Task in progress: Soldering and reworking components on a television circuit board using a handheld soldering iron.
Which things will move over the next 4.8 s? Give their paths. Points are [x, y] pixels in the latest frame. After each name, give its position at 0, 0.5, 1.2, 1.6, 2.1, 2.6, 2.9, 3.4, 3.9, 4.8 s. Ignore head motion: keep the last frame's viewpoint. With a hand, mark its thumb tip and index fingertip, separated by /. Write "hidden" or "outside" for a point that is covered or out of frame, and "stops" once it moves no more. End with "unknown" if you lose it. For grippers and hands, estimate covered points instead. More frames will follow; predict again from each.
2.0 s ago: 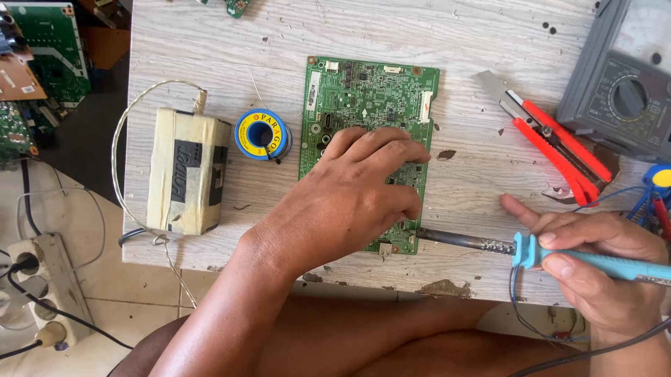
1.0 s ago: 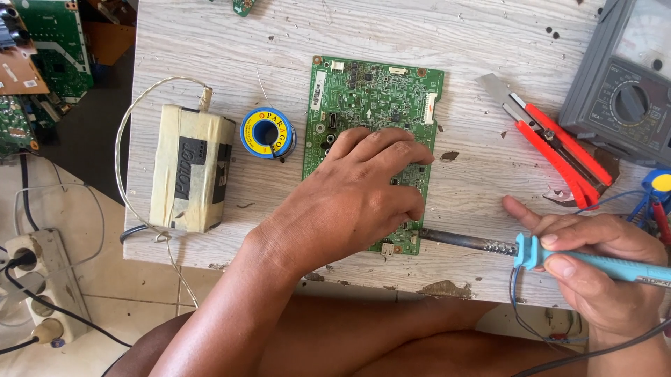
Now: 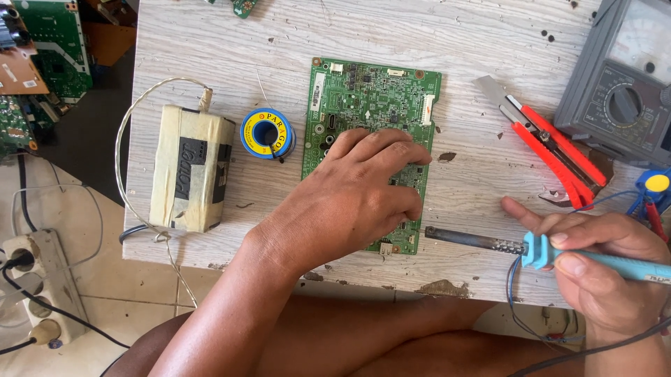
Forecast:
left hand: [396, 216]/[397, 219] [396, 215]/[398, 219] [396, 216]/[396, 220] [397, 215]/[397, 221] [397, 215]/[399, 221] [394, 206]/[419, 179] [395, 199]/[414, 177] [409, 209]/[413, 174] [409, 205]/[414, 175] [406, 206]/[399, 206]

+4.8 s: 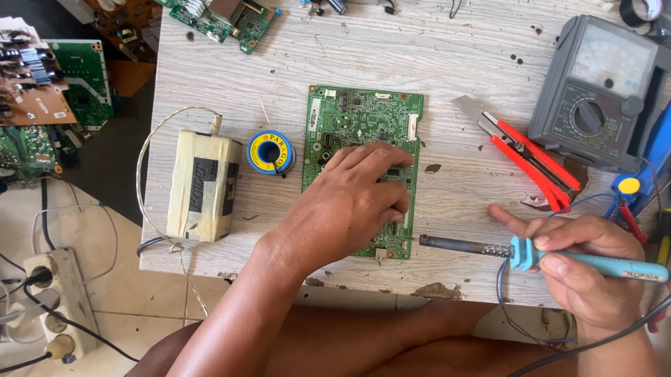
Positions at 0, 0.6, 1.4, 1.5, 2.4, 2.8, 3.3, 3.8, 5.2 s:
blue-handled soldering iron: [525, 254] [537, 256] [534, 258] [533, 257] [536, 256] [541, 265] outside outside outside
left hand: [396, 215]/[390, 215] [394, 224]/[394, 226] [394, 222]/[407, 192] [393, 224]/[406, 197] [402, 226]/[402, 205] [399, 218]/[401, 198] outside outside outside
right hand: [550, 261]/[547, 249] [560, 263]/[559, 253] [560, 264]/[557, 255] [559, 264]/[558, 255] [562, 264]/[562, 252] [570, 275]/[567, 261] outside outside outside

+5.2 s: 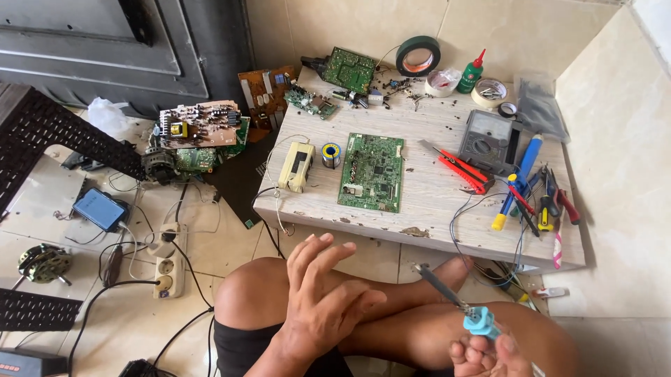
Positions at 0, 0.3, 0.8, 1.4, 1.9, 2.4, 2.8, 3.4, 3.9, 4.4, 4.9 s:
blue-handled soldering iron: [481, 323] [478, 330] [474, 329] [475, 328] [492, 335] [513, 285] [526, 286] [542, 297] [533, 283] [520, 268] [524, 201]
green television main circuit board: [371, 173] [371, 173] [371, 173] [371, 173] [371, 173] [371, 173] [380, 184] [374, 214] [389, 212] [389, 208] [399, 212]
left hand: [383, 294]/[364, 287] [398, 285]/[405, 272] [360, 252]/[377, 220] [406, 285]/[410, 277] [366, 249]/[339, 257] [357, 192]/[339, 175] [360, 193]/[340, 185] [399, 229]/[400, 233] [415, 238]/[429, 244] [347, 244]/[367, 214] [407, 261]/[394, 236]
right hand: [506, 341]/[482, 326] [506, 335]/[479, 339] [500, 334]/[473, 331] [496, 338]/[472, 329] [501, 340]/[494, 353] [529, 304]/[532, 293] [543, 305]/[542, 292] [556, 315]/[558, 302] [548, 300]/[548, 287] [535, 286]/[538, 274] [539, 215]/[542, 204]

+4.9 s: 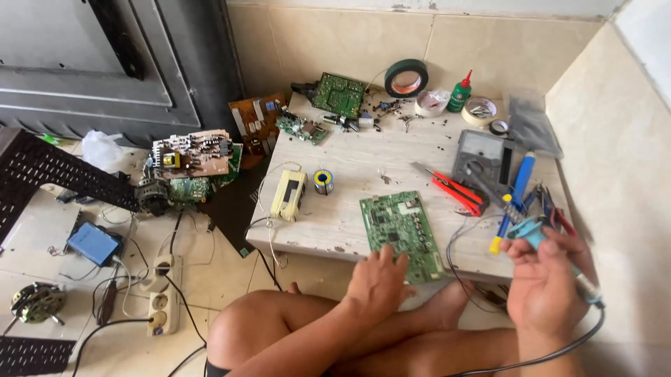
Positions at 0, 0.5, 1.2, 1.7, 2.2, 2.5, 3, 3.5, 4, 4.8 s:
blue-handled soldering iron: [529, 232] [453, 223] [438, 211] [469, 276] [452, 229] [458, 231] [460, 226] [466, 223] [457, 216] [458, 211]
green television main circuit board: [402, 238] [402, 232] [397, 209] [399, 208] [401, 211] [409, 213] [407, 204] [415, 217] [410, 211] [408, 202]
left hand: [412, 289]/[397, 263] [370, 213]/[380, 212] [368, 205]/[369, 205] [366, 216]/[373, 207] [371, 221]/[373, 211] [379, 225]/[378, 217] [384, 226]/[383, 216] [387, 231]/[385, 222] [385, 227]/[383, 218] [381, 218]/[376, 207]
right hand: [546, 249]/[550, 237] [467, 234]/[466, 223] [452, 221]/[450, 209] [476, 265]/[449, 262] [468, 242]/[464, 226] [471, 244]/[473, 232] [472, 240]/[473, 227] [447, 240]/[459, 225] [442, 227]/[447, 219] [440, 226]/[451, 215]

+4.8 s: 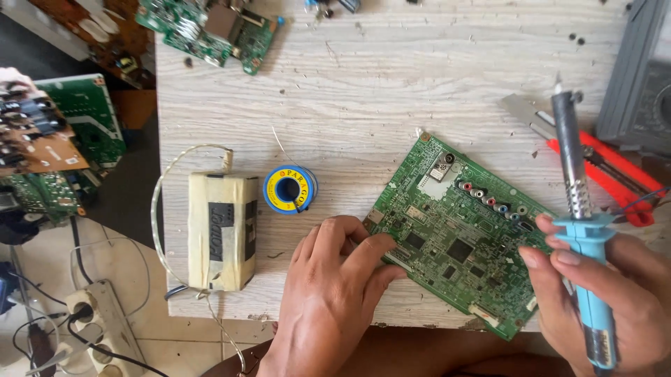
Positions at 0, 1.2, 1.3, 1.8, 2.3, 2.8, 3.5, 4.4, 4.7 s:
blue-handled soldering iron: [584, 235] [525, 217] [528, 213] [539, 221] [503, 291] [506, 291] [541, 298] [535, 303] [531, 299]
blue and yellow solder spool: [290, 190] [295, 211] [301, 235] [328, 268] [392, 323] [376, 309] [314, 269] [336, 270] [337, 271]
left hand: [402, 269]/[387, 243] [326, 216]/[284, 173] [319, 238]/[299, 193] [367, 280]/[344, 237] [434, 352]/[415, 310] [427, 363]/[419, 260] [344, 272]/[327, 228] [357, 277]/[345, 225] [355, 276]/[346, 228]
right hand: [527, 253]/[570, 254] [486, 249]/[516, 232] [503, 229]/[518, 228] [514, 235]/[536, 237] [472, 346]/[520, 326] [482, 336]/[520, 318] [568, 293]/[512, 275] [548, 321]/[551, 295] [546, 322]/[546, 292]

